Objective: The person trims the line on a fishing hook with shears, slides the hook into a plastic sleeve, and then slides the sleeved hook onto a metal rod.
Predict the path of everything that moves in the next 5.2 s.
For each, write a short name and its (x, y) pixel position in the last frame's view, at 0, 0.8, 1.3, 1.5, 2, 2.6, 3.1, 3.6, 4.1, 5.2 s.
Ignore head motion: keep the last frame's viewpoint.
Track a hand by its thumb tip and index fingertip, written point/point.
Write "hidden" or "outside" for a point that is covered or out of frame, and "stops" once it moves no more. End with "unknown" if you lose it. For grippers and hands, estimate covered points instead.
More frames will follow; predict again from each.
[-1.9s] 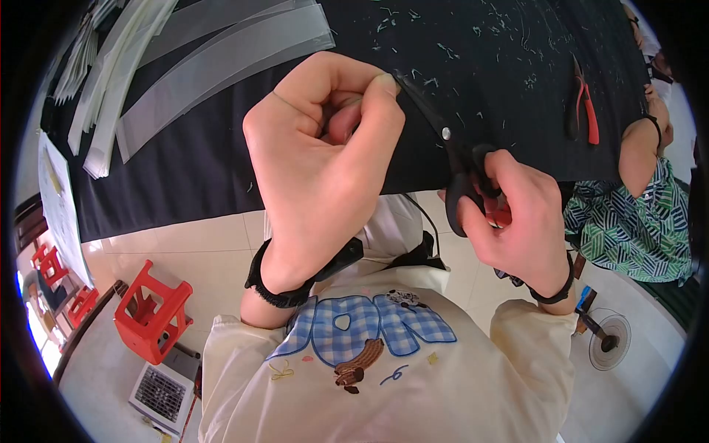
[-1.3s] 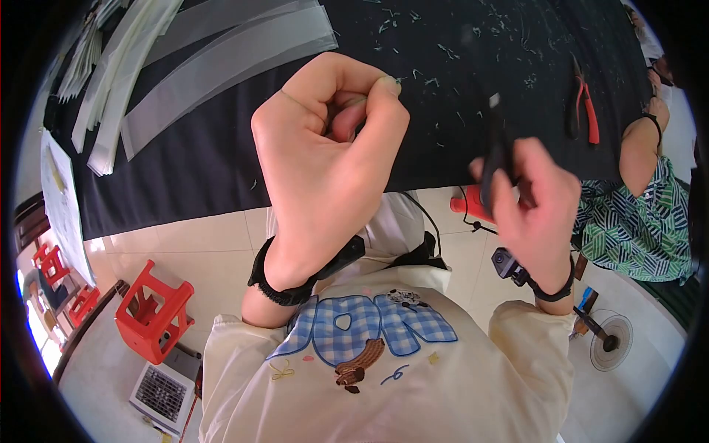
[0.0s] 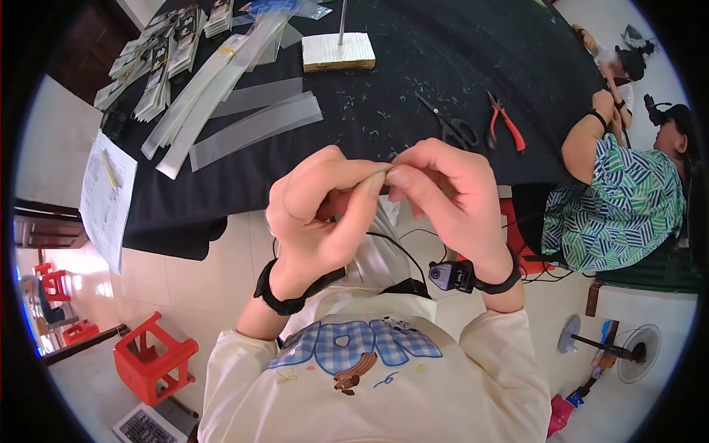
fishing hook with line: (389, 166) (393, 127) (390, 129) (387, 123) (381, 122) (377, 128) (375, 137) (375, 132) (374, 138) (360, 134)
left hand: (370, 178)/(376, 170) (360, 145)/(382, 132) (362, 144)/(379, 136) (364, 147)/(376, 136) (361, 142)/(363, 139) (359, 146)/(363, 145) (355, 154)/(361, 151) (356, 149)/(362, 145) (353, 154)/(361, 153) (346, 136)/(353, 142)
right hand: (391, 178)/(389, 173) (413, 146)/(401, 141) (398, 146)/(396, 141) (395, 145)/(390, 137) (388, 143)/(385, 133) (382, 155)/(391, 140) (381, 158)/(393, 145) (391, 159)/(388, 141) (386, 159)/(386, 149) (460, 132)/(467, 128)

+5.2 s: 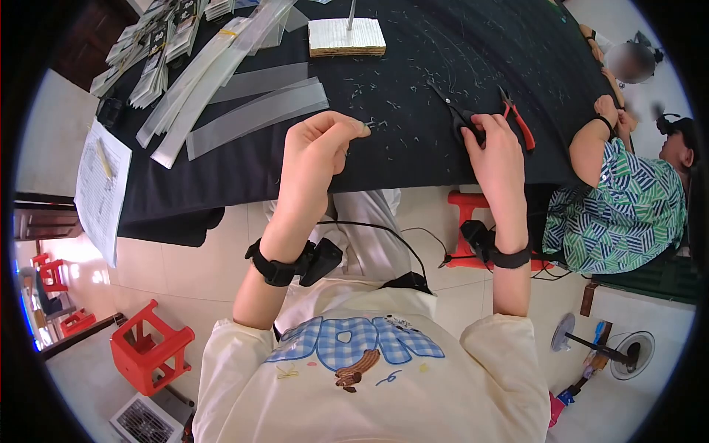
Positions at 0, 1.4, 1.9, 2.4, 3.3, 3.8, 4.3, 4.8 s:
black shears: (458, 113) (435, 127) (471, 132) (420, 149) (411, 153) stops
right hand: (472, 128)/(479, 123) (449, 152)/(459, 126) (485, 155)/(495, 133) (433, 179)/(451, 160) (426, 182)/(445, 177) (419, 185)/(442, 182) stops

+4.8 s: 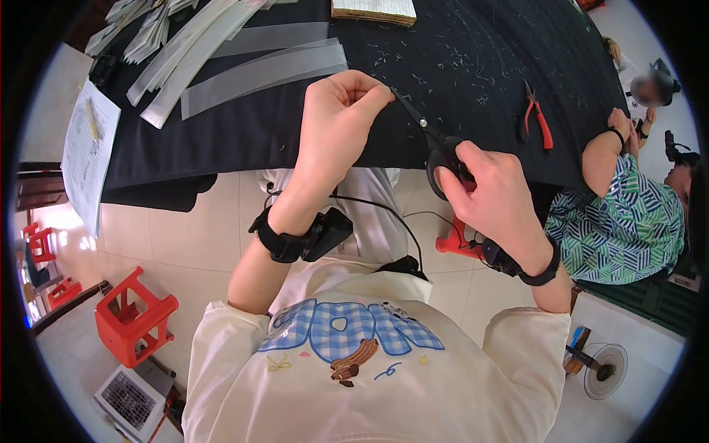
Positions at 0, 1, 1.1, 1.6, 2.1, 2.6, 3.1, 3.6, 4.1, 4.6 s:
black shears: (433, 136) (440, 141) (440, 140) (440, 138) (480, 108) (489, 113) stops
fishing hook with line: (393, 91) (396, 93) (397, 93) (395, 95) (399, 91) (459, 86) (511, 67) outside outside hidden
left hand: (386, 90)/(390, 98) (388, 94)/(391, 99) (388, 95)/(392, 99) (389, 100)/(388, 109) (390, 93)/(390, 103) (420, 103)/(449, 92) (469, 82)/(503, 75) (459, 14)/outside outside unknown
right hand: (441, 168)/(463, 172) (448, 174)/(468, 172) (446, 173)/(469, 171) (452, 172)/(474, 173) (493, 131)/(511, 131) (495, 107)/(484, 114) (553, 80)/(520, 74) (547, 3)/outside outside unknown

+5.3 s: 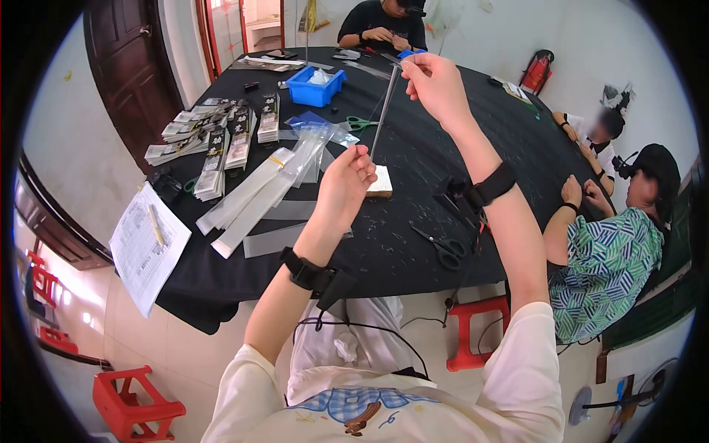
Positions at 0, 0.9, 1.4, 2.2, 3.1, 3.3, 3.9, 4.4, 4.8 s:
clear plastic sleeve: (282, 239) (282, 239) (282, 239) (278, 239) (311, 102) (436, 120) (472, 170) (474, 119) (458, 109)
left hand: (354, 147)/(361, 155) (371, 152)/(376, 152) (376, 153)/(381, 151) (371, 153)/(377, 152) (352, 152)/(363, 144) (369, 151)/(376, 150) (370, 149)/(373, 149) stops
right hand: (405, 63)/(402, 68) (401, 70)/(402, 71) (401, 73)/(403, 73) (302, 253)/(305, 254) (312, 147)/(316, 147) (421, 144)/(410, 139) (476, 169)/(467, 167) (482, 122)/(476, 116) (453, 106)/(447, 105)

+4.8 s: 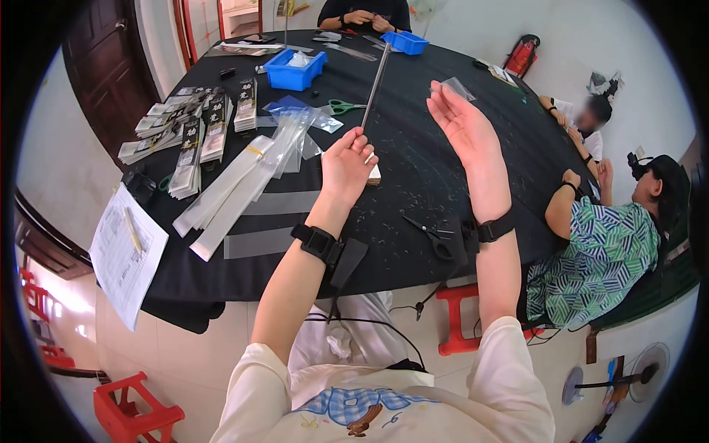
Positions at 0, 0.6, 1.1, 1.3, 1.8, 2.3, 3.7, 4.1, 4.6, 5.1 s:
clear plastic sleeve: (458, 90) (456, 52) (449, 42) (450, 33) (445, 17) (428, 9) (427, 14) (418, 18) (402, 30) (394, 41)
right hand: (451, 87)/(443, 85) (441, 47)/(432, 49) (437, 40)/(427, 42) (431, 33)/(424, 37) (415, 24)/(412, 30) (396, 24)/(396, 30) (386, 29)/(392, 36) (386, 33)/(392, 41) (382, 40)/(388, 46) (378, 64)/(381, 64)

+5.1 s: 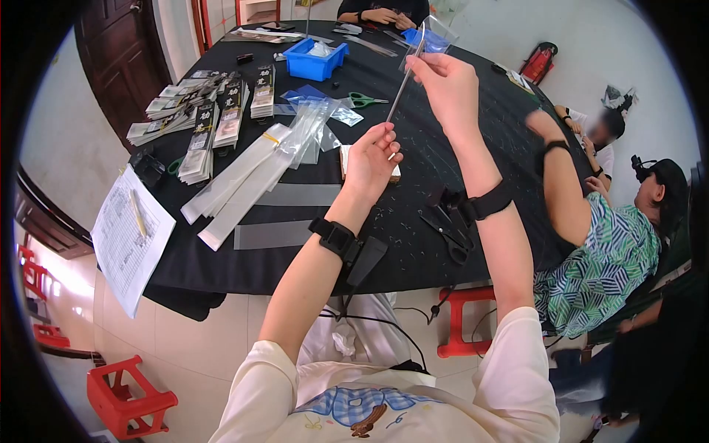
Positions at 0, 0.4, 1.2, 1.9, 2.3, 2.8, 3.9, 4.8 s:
fishing hook with line: (422, 42) (423, 41) (426, 40) (427, 40) (439, 29) hidden hidden hidden
clear plastic sleeve: (430, 39) (420, 61) (410, 75) (410, 82) (416, 77) hidden (303, 139) (335, 146)
left hand: (382, 127)/(389, 128) (375, 127)/(386, 123) (389, 133)/(400, 120) (386, 132)/(398, 118) (385, 127)/(396, 112) (346, 108)/(349, 89) (312, 235)/(317, 232) (312, 231)/(321, 235)
right hand: (412, 60)/(414, 60) (398, 94)/(397, 93) (396, 140)/(394, 122) (431, 42)/(426, 43) (447, 23)/(443, 23) unknown

